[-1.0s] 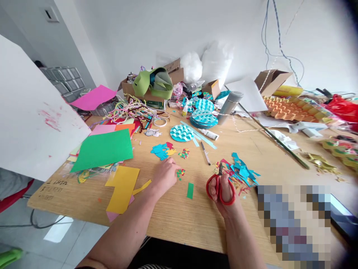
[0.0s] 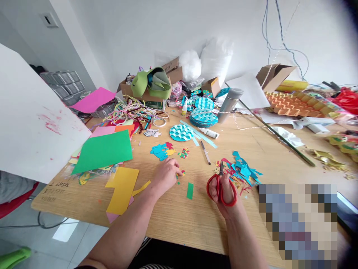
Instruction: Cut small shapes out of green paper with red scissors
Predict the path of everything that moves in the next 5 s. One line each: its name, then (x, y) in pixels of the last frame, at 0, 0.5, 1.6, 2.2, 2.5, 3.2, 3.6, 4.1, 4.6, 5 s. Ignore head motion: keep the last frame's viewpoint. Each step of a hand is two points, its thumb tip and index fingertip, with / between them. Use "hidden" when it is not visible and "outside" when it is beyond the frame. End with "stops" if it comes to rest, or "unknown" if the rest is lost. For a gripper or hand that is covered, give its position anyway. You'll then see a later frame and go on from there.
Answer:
red-handled scissors: (221, 187) (220, 186) (223, 216) (199, 213) (215, 188) (202, 221) (213, 208) stops
pile of blue and red paper scraps: (241, 171) (241, 171) (241, 171) (241, 171) (241, 171) (241, 171) (241, 171) (233, 171) (238, 172) (237, 170)
left hand: (176, 171)/(183, 175) (177, 172)/(182, 175) (174, 172)/(183, 177) (177, 170)/(188, 172) (178, 169)/(186, 170) (177, 165)/(184, 162) (177, 164)/(183, 159) (179, 165)/(184, 162) stops
right hand: (226, 173)/(212, 187) (229, 170)/(212, 186) (209, 205)/(208, 208) (192, 212)/(195, 205) (208, 183)/(214, 185) (198, 219)/(200, 221) (213, 212)/(214, 207) (238, 163)/(238, 164) (252, 149)/(250, 150) (244, 151)/(241, 151)

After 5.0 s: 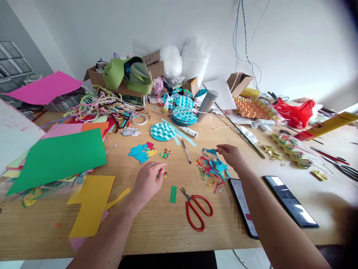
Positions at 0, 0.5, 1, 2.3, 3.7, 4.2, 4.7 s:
pile of blue and red paper scraps: (213, 167) (213, 167) (213, 166) (213, 166) (209, 165) (208, 165) (211, 176)
left hand: (162, 169)/(168, 166) (162, 170)/(168, 167) (163, 170)/(168, 168) (164, 172)/(169, 170) (162, 169)/(167, 168) (162, 168)/(167, 165) (157, 164)/(162, 160)
right hand: (219, 149)/(216, 149) (220, 165)/(222, 165) (217, 159)/(219, 162) (226, 166)/(226, 167) (208, 170)/(213, 177) (209, 177)/(206, 181) (199, 188)/(202, 188)

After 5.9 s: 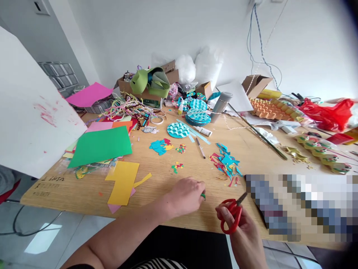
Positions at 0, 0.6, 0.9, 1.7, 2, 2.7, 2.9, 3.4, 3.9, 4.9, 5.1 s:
red-handled scissors: (232, 211) (218, 214) (214, 202) (209, 157) (201, 148) (197, 154) (196, 155) (195, 156) (195, 162) (200, 160) (199, 161)
small green paper strip: (203, 196) (199, 205) (194, 202) (192, 166) (183, 154) (183, 157) (182, 158) (185, 160) (177, 155) (187, 162) (186, 166)
left hand: (202, 197)/(204, 196) (202, 208)/(203, 194) (192, 204)/(195, 195) (198, 164)/(193, 165) (185, 155)/(183, 156) (187, 157)/(185, 154) (188, 159)/(185, 160) (190, 162)/(185, 164) (181, 151)/(181, 151) (194, 162)/(193, 168) (191, 162)/(188, 164)
right hand: (220, 208)/(221, 208) (202, 213)/(209, 210) (198, 201)/(207, 201) (198, 159)/(205, 158) (192, 147)/(195, 152) (188, 157)/(193, 156) (187, 157)/(194, 156) (185, 158)/(190, 156) (185, 160)/(190, 164) (189, 161)/(195, 160) (188, 162)/(193, 161)

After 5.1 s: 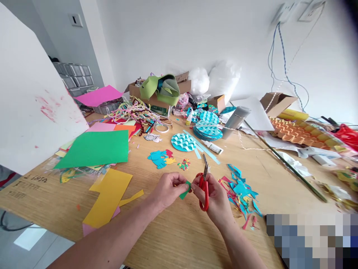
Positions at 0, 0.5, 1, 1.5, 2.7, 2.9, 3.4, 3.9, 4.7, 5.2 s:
red-handled scissors: (204, 187) (197, 197) stops
small green paper strip: (186, 190) (179, 181) (180, 181) (180, 182) (179, 185) stops
left hand: (193, 186)/(190, 188) (186, 175)/(184, 178) (186, 176)/(184, 178) (187, 176)/(183, 177) (185, 177)/(182, 179) stops
right hand: (189, 185)/(196, 185) (185, 192)/(191, 202) (186, 193)/(192, 204) (187, 192)/(191, 203) (185, 193)/(192, 203) (185, 193)/(191, 203) (184, 193)/(192, 203) (183, 196)/(191, 202) stops

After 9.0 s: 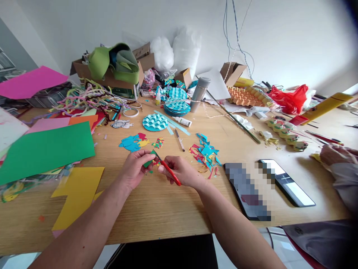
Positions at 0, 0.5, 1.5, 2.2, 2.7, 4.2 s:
small green paper strip: (149, 161) (149, 161) (150, 161) (150, 161) (152, 154) (148, 153)

